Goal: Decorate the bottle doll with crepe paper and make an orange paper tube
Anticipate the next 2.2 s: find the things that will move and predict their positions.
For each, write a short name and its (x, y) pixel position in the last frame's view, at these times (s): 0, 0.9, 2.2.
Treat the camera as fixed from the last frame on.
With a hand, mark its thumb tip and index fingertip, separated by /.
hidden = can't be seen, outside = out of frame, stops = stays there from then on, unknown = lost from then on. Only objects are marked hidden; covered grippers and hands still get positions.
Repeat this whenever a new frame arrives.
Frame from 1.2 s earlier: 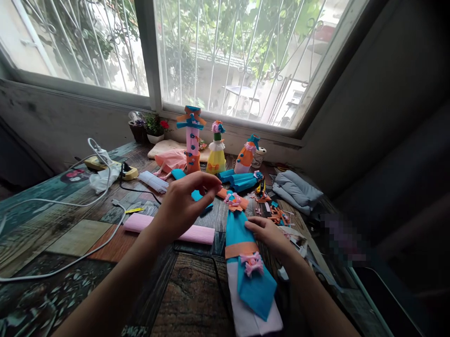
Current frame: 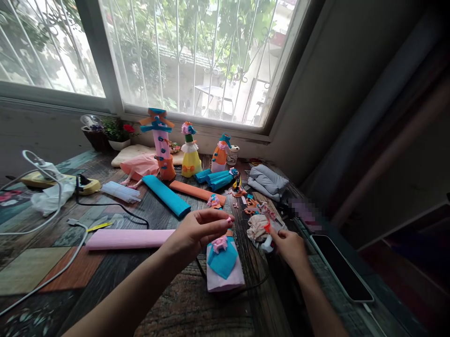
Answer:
small pink crepe paper piece: (231, 220) (211, 212) (235, 234)
white hot glue gun: (271, 234) (297, 204) (265, 216)
left hand: (232, 223)/(226, 219) (216, 219)/(212, 207) (230, 243)/(235, 218)
right hand: (269, 227)/(276, 246) (284, 211)/(284, 218) (243, 234)/(240, 243)

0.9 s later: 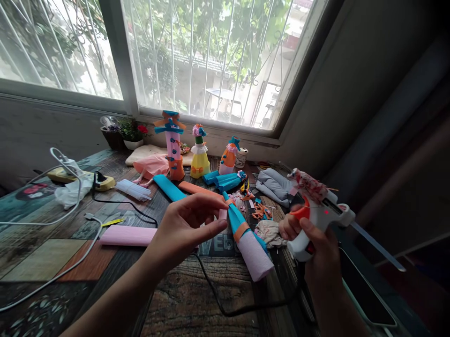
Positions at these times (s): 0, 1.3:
small pink crepe paper piece: (223, 215) (247, 240)
white hot glue gun: (318, 213) (285, 226)
left hand: (227, 223)/(224, 211) (241, 249)/(247, 224)
right hand: (298, 218)/(298, 226) (254, 240)/(251, 249)

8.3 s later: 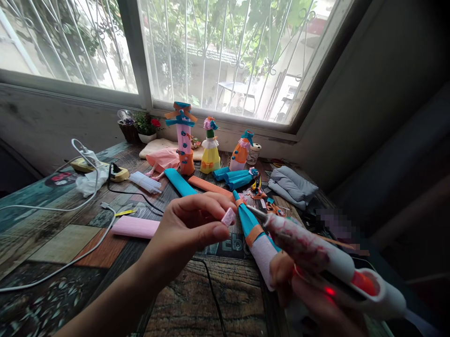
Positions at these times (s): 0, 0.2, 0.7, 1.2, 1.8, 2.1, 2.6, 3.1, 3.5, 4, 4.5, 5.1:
blue and pink bottle doll: (255, 236) (255, 236) (255, 236) (255, 236) (255, 236) (242, 243) hidden hidden hidden (210, 255) (211, 257) (214, 263)
small pink crepe paper piece: (229, 217) (222, 211) (231, 219) (236, 223) (224, 209) (218, 198) (214, 185) (224, 197) (221, 203) (224, 202) (223, 203) (224, 206)
white hot glue gun: (323, 271) (344, 243) (312, 248) (303, 255) (304, 249) stops
left hand: (231, 229)/(225, 221) (225, 222)/(217, 216) (234, 230)/(224, 225) (237, 235)/(229, 227) (228, 219)/(220, 213) (223, 204)/(217, 201) (216, 188)/(212, 183) (225, 204)/(227, 195) (219, 209)/(228, 200) (222, 209)/(226, 207) (224, 211)/(225, 202) (228, 214)/(224, 204)
right hand: (294, 263)/(281, 276) (326, 244)/(305, 238) (303, 241)/(305, 239) (305, 263)/(302, 261) (256, 218)/(252, 218) (233, 201)/(232, 201) (241, 207)/(238, 199) (233, 233)/(233, 216) (230, 239)/(231, 221) (233, 241)/(232, 225) (232, 243)/(231, 229) (232, 243)/(230, 233)

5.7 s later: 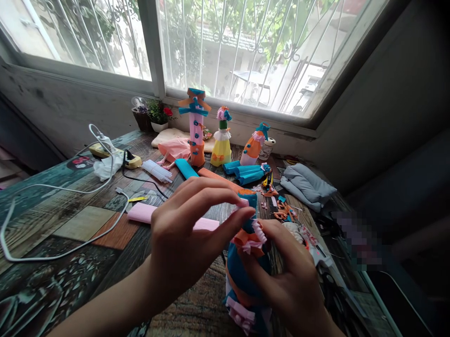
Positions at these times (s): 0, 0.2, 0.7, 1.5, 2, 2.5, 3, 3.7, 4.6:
blue and pink bottle doll: (246, 281) (248, 281) (251, 282) (250, 279) (248, 279) (247, 287) (242, 301) (242, 301) (242, 291)
small pink crepe paper piece: (243, 203) (246, 203) (247, 204) (249, 204) (249, 205) (250, 212) hidden hidden hidden
left hand: (246, 211)/(246, 207) (247, 211)/(249, 210) (249, 213)/(248, 207) (241, 207)/(249, 206) (243, 207)/(248, 209) (240, 198)/(244, 178) (250, 206)/(250, 195) (241, 199)/(244, 186) (246, 207)/(244, 190)
right hand: (249, 247)/(247, 232) (249, 245)/(247, 232) (250, 243)/(246, 233) (250, 244)/(248, 234) (249, 246)/(245, 236) (250, 256)/(247, 244) (237, 262)/(233, 254) (238, 254)/(234, 244) (236, 254)/(233, 239)

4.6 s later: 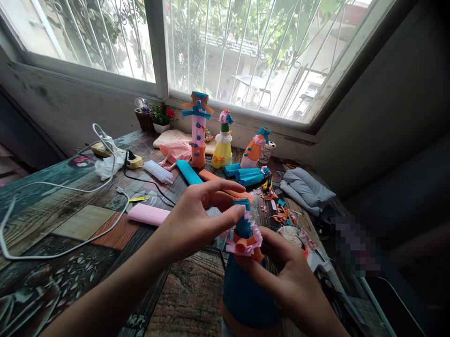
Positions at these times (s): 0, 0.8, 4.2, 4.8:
blue and pink bottle doll: (248, 288) (250, 254) (251, 244) (251, 244)
left hand: (249, 210)/(246, 192) (240, 194)/(236, 175) unknown
right hand: (238, 256)/(234, 241) (255, 206)/(249, 203) (282, 274)/(278, 284) (280, 272)/(277, 282)

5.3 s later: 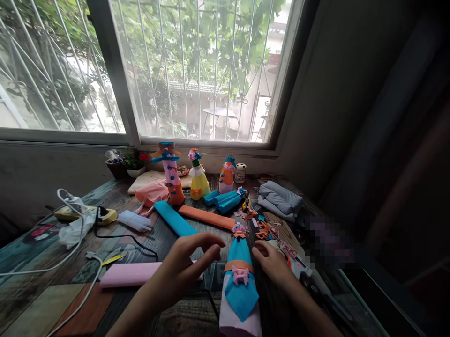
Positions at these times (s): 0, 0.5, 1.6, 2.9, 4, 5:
blue and pink bottle doll: (239, 273) (237, 276) (234, 240) (227, 255) (235, 263) (222, 244)
left hand: (221, 253)/(223, 256) (217, 250)/(219, 250) (214, 217)/(215, 203) (231, 230)/(231, 214) (244, 263)/(251, 245) (223, 217)/(224, 199)
right hand: (253, 248)/(252, 246) (242, 243)/(244, 234) (243, 227)/(243, 213) (254, 249)/(253, 221) (259, 265)/(255, 248) (259, 254)/(259, 250)

